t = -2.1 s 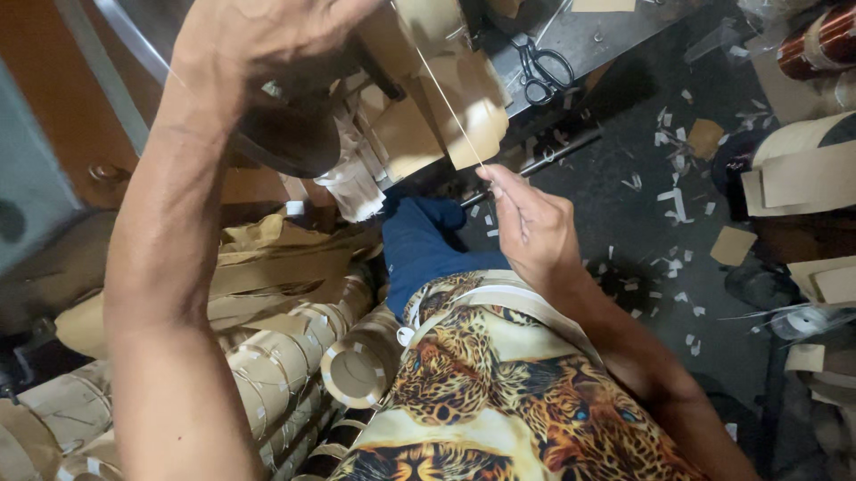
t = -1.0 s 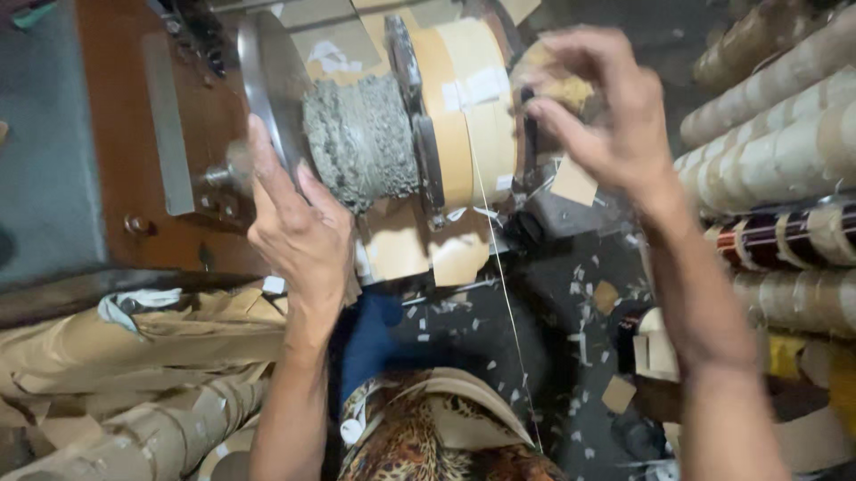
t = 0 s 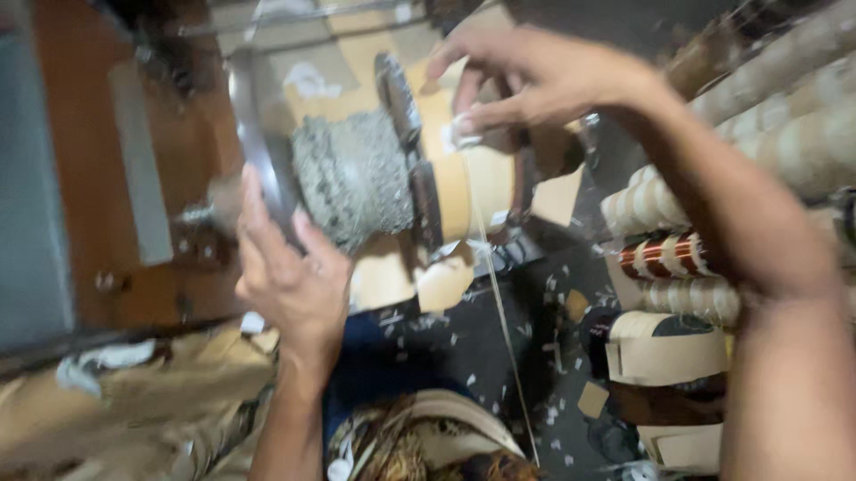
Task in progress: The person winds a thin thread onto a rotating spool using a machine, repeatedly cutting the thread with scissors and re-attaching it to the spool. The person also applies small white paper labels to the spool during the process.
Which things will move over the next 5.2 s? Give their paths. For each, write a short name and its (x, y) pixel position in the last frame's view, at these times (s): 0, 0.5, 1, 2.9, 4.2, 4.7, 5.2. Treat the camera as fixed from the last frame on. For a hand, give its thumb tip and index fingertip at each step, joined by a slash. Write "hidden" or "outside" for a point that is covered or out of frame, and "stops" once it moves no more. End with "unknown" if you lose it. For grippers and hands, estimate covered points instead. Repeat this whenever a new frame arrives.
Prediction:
thin pale thread: (498, 294) (498, 294) (498, 294) (507, 299) (458, 249) (525, 398) (503, 312)
tan paper-wrapped spool: (468, 154) (462, 158) (466, 135) hidden hidden hidden hidden
metal handwheel disc: (265, 147) (264, 144) (264, 139) hidden hidden (337, 280) (337, 280)
right hand: (469, 129)/(438, 80) (444, 110)/(450, 109) (516, 43)/(500, 93) (536, 388)/(528, 367) (462, 291)/(453, 264) (482, 318)/(474, 298) (502, 343)/(504, 327)

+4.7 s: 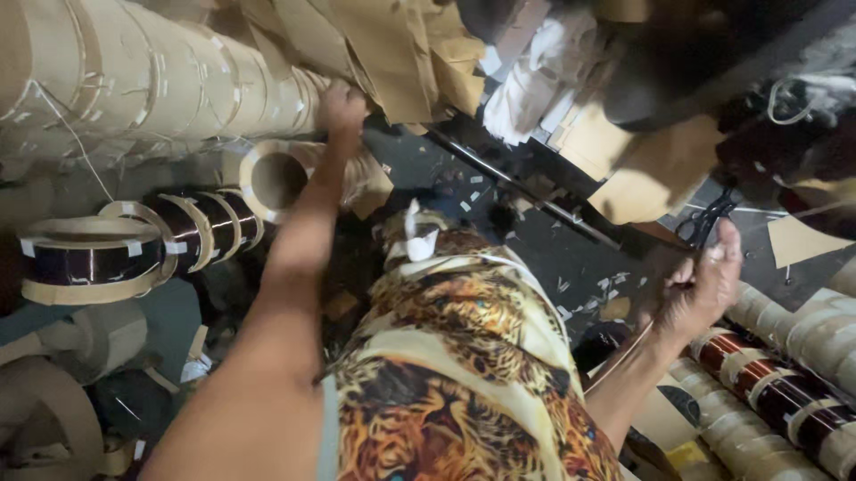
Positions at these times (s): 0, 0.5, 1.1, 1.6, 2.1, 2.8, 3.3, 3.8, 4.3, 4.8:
black scissors: (709, 218) (709, 218) (709, 218) (709, 218) (709, 218) (703, 226) (681, 328) (722, 306) (714, 246) (739, 258)
thin pale thread: (642, 334) (700, 262) (732, 284) (799, 253) (741, 286) (724, 267) (717, 265) (693, 276) (616, 317) (707, 345)
metal handwheel disc: (709, 60) (709, 60) (709, 60) (749, 84) (802, 116) (783, 134) stops
left hand: (330, 87)/(332, 86) (349, 95)/(350, 94) (388, 149)/(388, 146) (745, 85)/(728, 51) outside (714, 292)/(719, 296) (719, 275)/(701, 291) (716, 279)/(711, 294) (654, 282)/(657, 283) (714, 268)/(715, 261)
right hand: (715, 248)/(724, 226) (681, 282)/(693, 273) (709, 312)/(716, 317) (824, 288)/(775, 301) (717, 335)/(714, 322) (724, 241)/(717, 245) (660, 394)/(684, 361) (723, 394)/(764, 374) (696, 263)/(715, 255) (705, 383)/(705, 371)

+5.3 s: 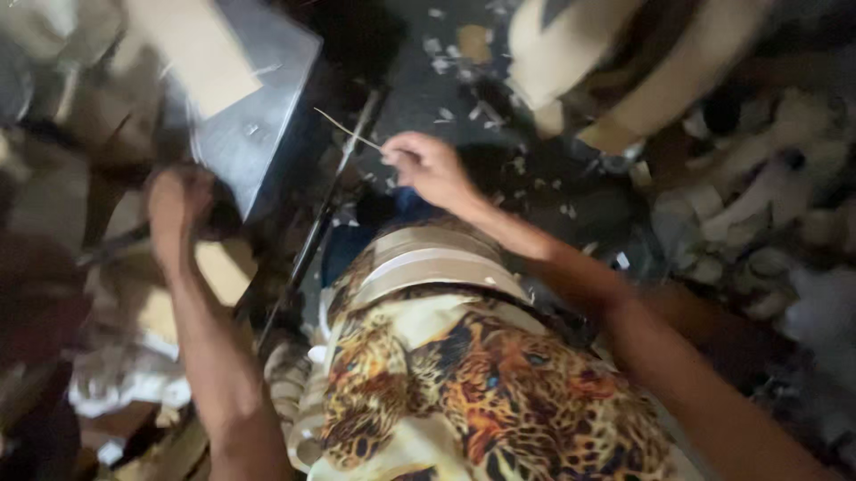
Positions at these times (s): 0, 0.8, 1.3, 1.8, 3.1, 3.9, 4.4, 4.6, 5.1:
black scissors: (144, 232) (207, 169) stops
thin pale thread: (350, 131) (357, 136) (386, 146) (363, 187) (367, 186) (378, 194) (362, 178) (369, 175) (369, 194)
left hand: (209, 175)/(204, 177) (378, 171)/(366, 169) (397, 215)/(397, 212) (338, 168)/(347, 159) (340, 168)/(346, 165) (371, 186)/(377, 182) (392, 198)/(400, 195) (395, 197)/(399, 194) (331, 155)/(359, 152)
right hand: (401, 158)/(391, 149) (384, 165)/(383, 144) (397, 169)/(399, 156) (408, 210)/(408, 201) (408, 206)/(406, 202) (405, 206)/(416, 183) (406, 200)/(420, 180) (416, 210)/(430, 193) (414, 211)/(418, 199)

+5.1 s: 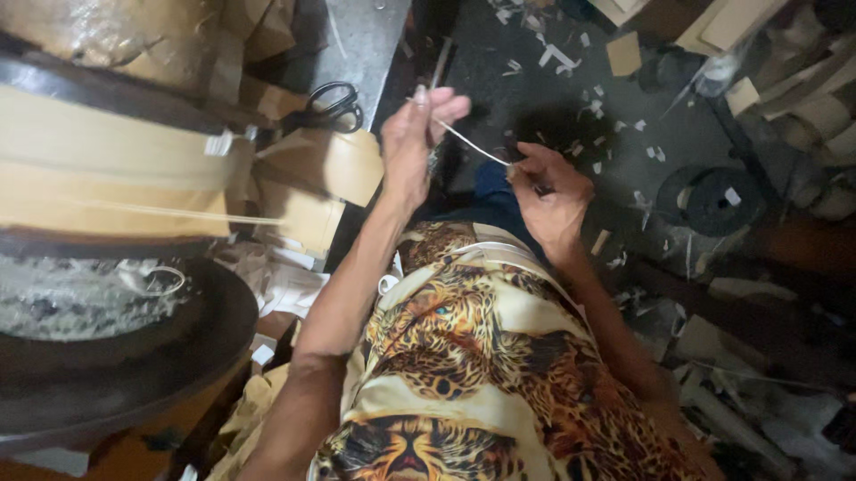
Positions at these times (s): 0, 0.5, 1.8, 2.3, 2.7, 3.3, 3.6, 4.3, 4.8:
thin pale thread: (475, 147) (479, 136) outside outside outside outside outside outside outside
tan paper-wrapped spool: (118, 167) (118, 167) outside outside outside outside outside outside outside
metal handwheel disc: (127, 374) (127, 374) outside outside outside outside outside outside outside
left hand: (423, 96)/(451, 93) (435, 118)/(418, 78) outside outside outside outside outside outside outside
right hand: (517, 169)/(526, 155) (542, 171)/(545, 149) (8, 196)/outside (43, 224)/outside (34, 256)/outside (157, 244)/(156, 225) (87, 298)/(76, 267) unknown

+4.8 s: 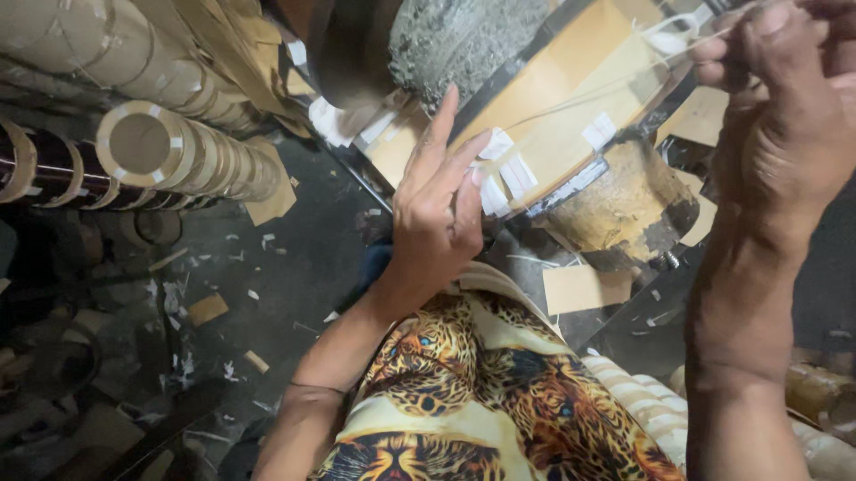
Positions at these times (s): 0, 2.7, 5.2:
thin pale thread: (609, 88) hidden (483, 196)
tan paper-wrapped spool: (568, 107) hidden (419, 115)
left hand: (470, 177)/(481, 141) (364, 223)/(358, 225) (453, 219)/(440, 218)
right hand: (771, 46)/(778, 34) (464, 149)/(455, 106) unknown

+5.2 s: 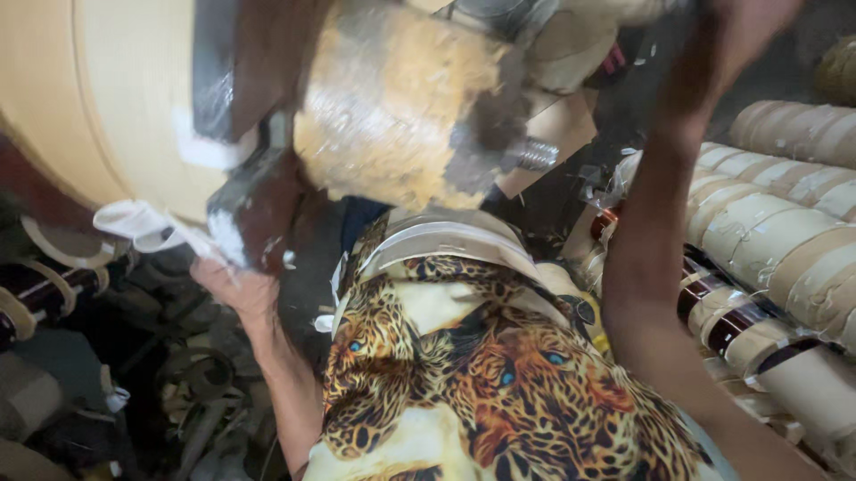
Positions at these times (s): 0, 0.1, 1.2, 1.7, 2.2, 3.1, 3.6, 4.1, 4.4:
thin pale thread: (201, 243) (204, 228) (252, 298) (217, 284) (224, 301) (218, 295) (225, 277) (174, 269) (158, 278)
left hand: (255, 226)/(248, 221) (243, 225)/(245, 228) (234, 280)/(244, 278) (220, 287)/(229, 284) (217, 283)/(236, 274) (214, 282)/(220, 279) (224, 283)/(231, 276) (140, 261)/(174, 250) (146, 247)/(183, 237)

